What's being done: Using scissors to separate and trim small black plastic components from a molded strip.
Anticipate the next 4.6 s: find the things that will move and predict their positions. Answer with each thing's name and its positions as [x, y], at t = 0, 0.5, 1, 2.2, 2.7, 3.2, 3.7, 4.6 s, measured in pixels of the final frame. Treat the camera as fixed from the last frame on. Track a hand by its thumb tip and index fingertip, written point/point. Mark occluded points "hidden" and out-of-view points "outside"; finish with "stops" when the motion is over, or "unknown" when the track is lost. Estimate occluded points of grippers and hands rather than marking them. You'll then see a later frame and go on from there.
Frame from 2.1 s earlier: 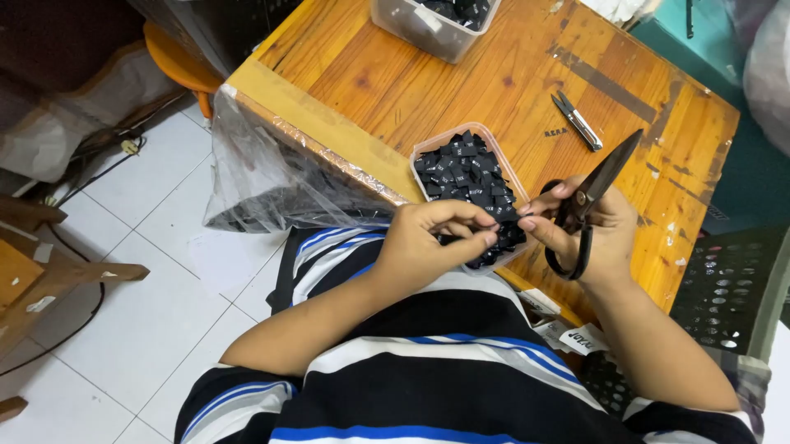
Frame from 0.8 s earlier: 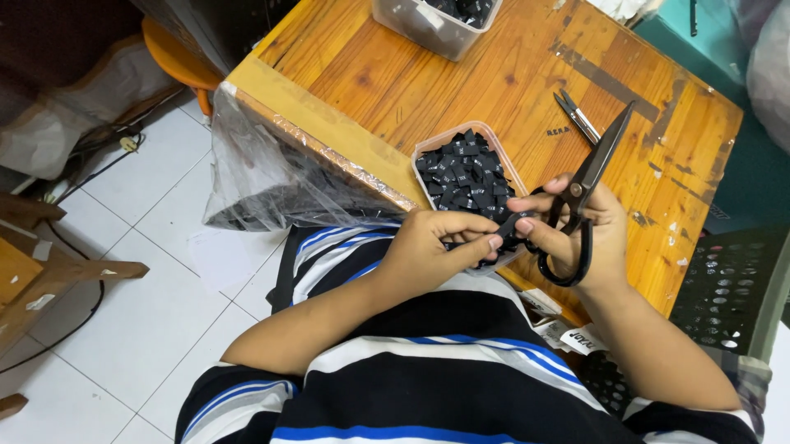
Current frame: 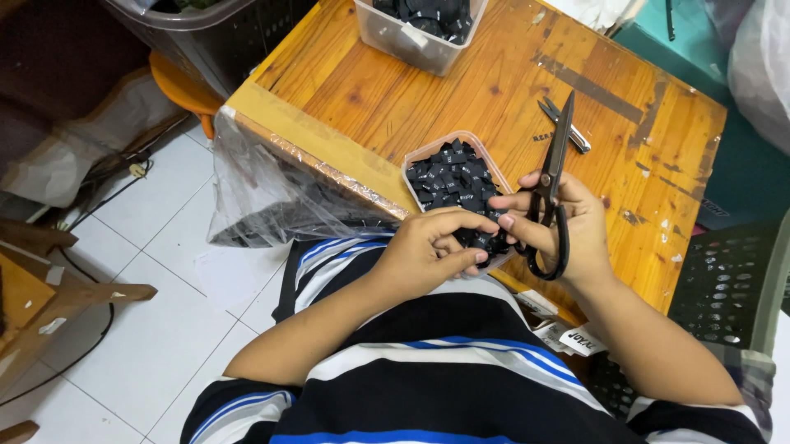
large black scissors: [547, 191] [582, 223] [568, 249] [555, 245] [574, 198] [544, 205] [542, 197] [553, 196]
black printed label strip: [490, 242] [468, 222] [471, 219] [467, 224] [461, 232] [475, 231] [463, 224] [492, 229]
left hand: [481, 255]/[493, 229] [476, 239]/[481, 199] [479, 238]/[482, 198] [478, 240]/[482, 203] [478, 244]/[463, 171] [468, 232]/[472, 180] [465, 223]/[456, 164] [484, 244]/[493, 211]
right hand: [503, 219]/[525, 180] [580, 278]/[545, 210] [554, 278]/[526, 250] [551, 274]/[529, 253] [560, 220]/[543, 198] [500, 231]/[512, 192] [505, 210]/[518, 182] [508, 227]/[530, 192]

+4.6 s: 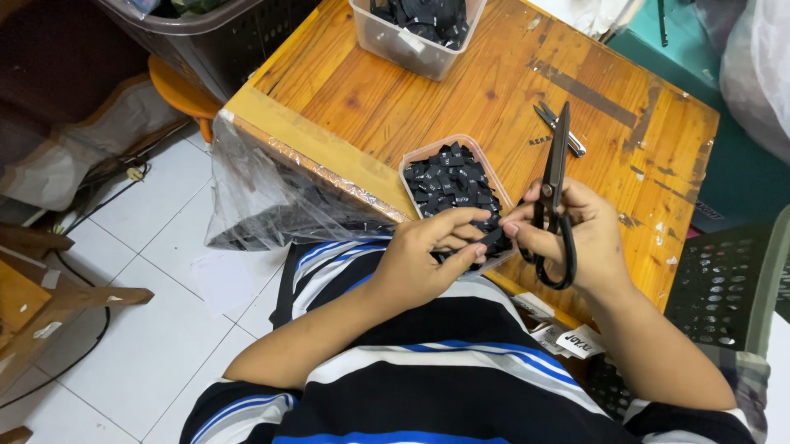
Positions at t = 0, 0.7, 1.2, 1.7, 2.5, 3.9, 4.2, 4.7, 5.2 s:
large black scissors: [549, 200] [547, 194] [580, 240] [567, 249] [554, 248] [527, 225] [565, 199] [555, 200] [541, 199]
black printed label strip: [489, 232] [491, 244] [472, 219] [470, 212] [474, 218] [488, 246] [500, 236] [502, 241] [495, 258]
left hand: [481, 247]/[489, 214] [485, 258]/[503, 231] [471, 239]/[480, 196] [471, 239]/[474, 184] [474, 244]/[480, 193] [487, 260]/[466, 164] [488, 256]/[495, 220] [487, 265]/[491, 254] [481, 286]/[500, 242]
right hand: [505, 230]/[526, 196] [502, 221]/[522, 186] [561, 280]/[541, 243] [541, 279]/[519, 247] [535, 275]/[517, 250] [490, 253]/[497, 215] [515, 226]/[533, 190] [515, 228]/[529, 194] [508, 229]/[516, 197]

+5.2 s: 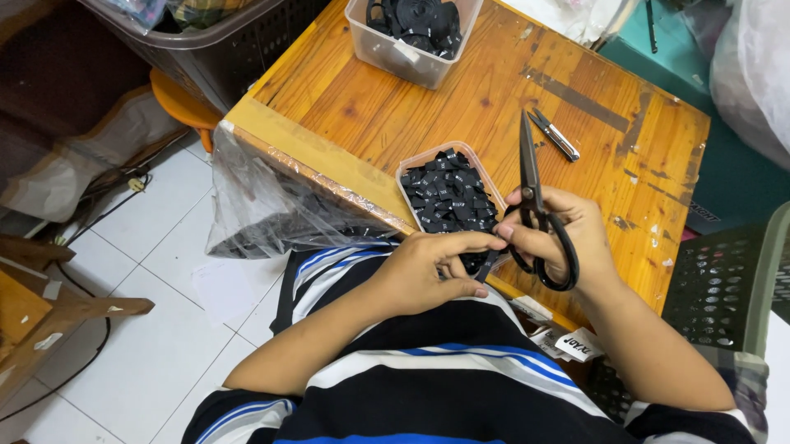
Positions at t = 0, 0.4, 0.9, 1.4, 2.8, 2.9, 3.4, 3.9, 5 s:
large black scissors: [533, 203] [577, 241] [564, 255] [557, 254] [561, 229] [560, 221] [556, 214] [519, 228] [544, 199]
black printed label strip: [489, 261] [469, 234] [476, 242] [476, 243] [469, 245] [467, 243] [461, 249] [479, 252] [490, 252]
left hand: [476, 290]/[494, 246] [474, 265]/[472, 212] [483, 274]/[484, 224] [480, 271]/[484, 223] [476, 279]/[466, 180] [477, 273]/[453, 173] [470, 264]/[469, 232] [479, 257]/[476, 205] [486, 272]/[494, 238]
right hand: [502, 233]/[509, 202] [566, 283]/[559, 257] [547, 287]/[516, 250] [543, 281]/[512, 250] [552, 262]/[535, 239] [551, 248]/[534, 232] [538, 235]/[528, 217] [483, 264]/[485, 221] [504, 238]/[519, 192]

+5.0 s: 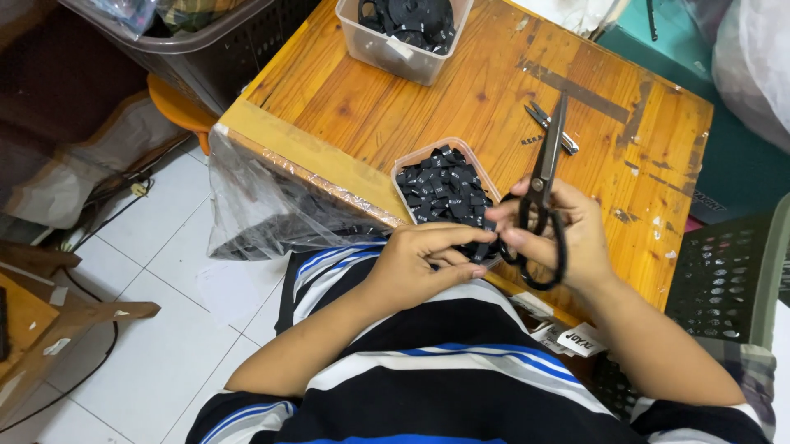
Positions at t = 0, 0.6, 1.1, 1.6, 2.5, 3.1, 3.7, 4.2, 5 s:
large black scissors: [539, 195] [576, 253] [560, 256] [556, 256] [553, 222] [516, 226] [538, 207] [532, 210] [589, 232]
black printed label strip: [485, 250] [465, 232] [468, 238] [467, 241] [458, 252] [481, 259] [485, 248] [483, 252] [466, 227]
left hand: [481, 271]/[489, 236] [468, 255]/[468, 210] [474, 261]/[479, 217] [474, 262]/[478, 223] [469, 267]/[454, 175] [485, 273]/[477, 192] [481, 270]/[483, 255] [483, 281]/[484, 234] [469, 253]/[471, 203]
right hand: [500, 236]/[514, 189] [552, 284]/[528, 255] [544, 290]/[518, 262] [548, 289]/[522, 258] [543, 249]/[533, 237] [479, 256]/[484, 220] [492, 234]/[511, 205] [487, 233]/[506, 206] [574, 288]/[556, 211]

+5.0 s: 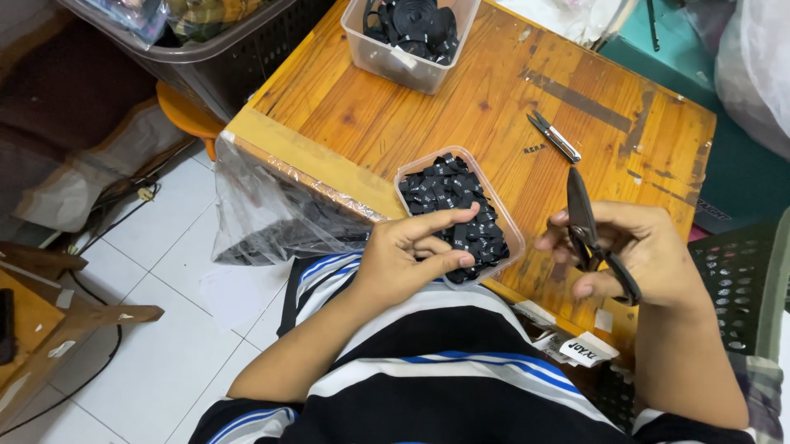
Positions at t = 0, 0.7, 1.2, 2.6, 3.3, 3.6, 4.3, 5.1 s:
large black scissors: [589, 242] [576, 255] [553, 258] [551, 222] [534, 220] [553, 205] [577, 185] [542, 212]
black printed label strip: [467, 236] [465, 237] [469, 245] [460, 261] [487, 262] [492, 251] [468, 238] [485, 241]
left hand: [469, 262]/[472, 212] [468, 263]/[470, 215] [476, 272]/[478, 221] [474, 276]/[441, 172] [489, 283]/[481, 220] [481, 268]/[488, 242] [460, 261]/[473, 213] [473, 256]/[469, 208]
right hand: [574, 297]/[556, 221] [570, 288]/[536, 246] [542, 269]/[508, 258] [537, 255]/[522, 217] [493, 256]/[505, 218] [504, 243]/[526, 203] [527, 211]/[556, 178] [494, 240]/[518, 205]

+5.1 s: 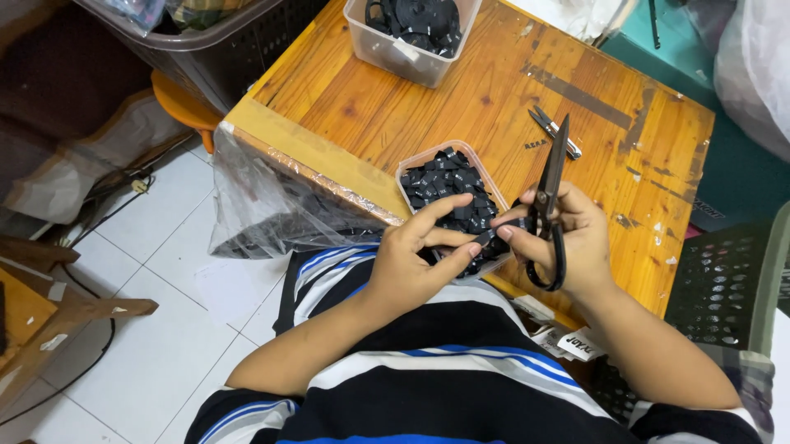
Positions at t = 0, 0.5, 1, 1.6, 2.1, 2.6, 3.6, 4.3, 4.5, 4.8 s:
large black scissors: [546, 206] [547, 202] [541, 206] [582, 250] [578, 258] [568, 256] [557, 254] stops
black printed label strip: [489, 234] [498, 241] [493, 265] [475, 236] [478, 239] [480, 242] stops
left hand: [477, 249]/[474, 201] [483, 260]/[486, 252] [490, 292]/[502, 249] [473, 266]/[479, 208] [476, 275]/[489, 217] [480, 279]/[490, 216] [480, 281]/[491, 217] [481, 292]/[493, 219] stops
right hand: [497, 233]/[522, 198] [504, 225]/[525, 198] [504, 231]/[517, 202] [583, 299]/[538, 245] [556, 286]/[525, 255] [553, 286]/[522, 254] [543, 280]/[512, 252] [546, 284]/[516, 256] stops

